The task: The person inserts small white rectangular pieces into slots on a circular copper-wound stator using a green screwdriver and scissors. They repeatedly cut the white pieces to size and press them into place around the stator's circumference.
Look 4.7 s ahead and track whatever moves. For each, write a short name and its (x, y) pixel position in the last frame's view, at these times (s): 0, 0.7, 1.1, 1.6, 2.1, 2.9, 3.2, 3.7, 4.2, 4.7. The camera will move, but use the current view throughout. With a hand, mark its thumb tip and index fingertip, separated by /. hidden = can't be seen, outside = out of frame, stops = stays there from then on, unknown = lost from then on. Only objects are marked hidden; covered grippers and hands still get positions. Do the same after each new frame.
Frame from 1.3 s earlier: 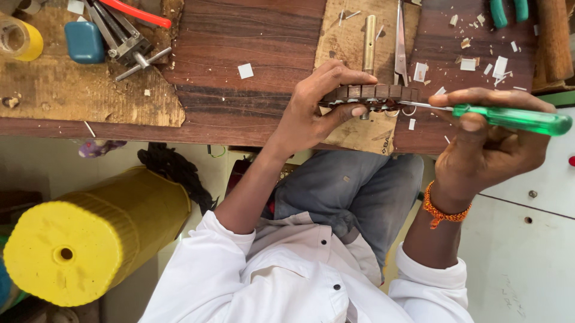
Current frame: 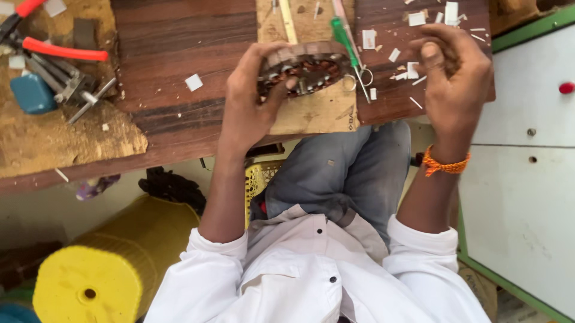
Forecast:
circular copper-wound stator: (303, 69) (283, 53) (292, 47) stops
metal scissors: (349, 38) (349, 38) (349, 38) (349, 38) (349, 38) (349, 38) (358, 54) (389, 81) (380, 85) (407, 130)
small white rectangular piece: (413, 70) (413, 113) (418, 118) (405, 149) (383, 148) (339, 110) (315, 97) (308, 90) (343, 117) (348, 124)
left hand: (294, 76)/(286, 48) (276, 61)/(252, 22) (286, 87)/(283, 76) (392, 164)/(410, 142) (376, 155)/(380, 143) (345, 110)/(350, 106) (326, 99)/(323, 89) (304, 89)/(306, 81) (335, 117)/(339, 99) (343, 118)/(347, 112)
right hand: (425, 49)/(421, 34) (412, 117)/(413, 104) (419, 116)/(426, 121) (408, 142)/(415, 153) (381, 134)/(396, 137) (351, 58)/(357, 21) (363, 58)/(364, 27) (402, 105)/(421, 86) (401, 126)/(409, 99) (379, 170)/(378, 145)

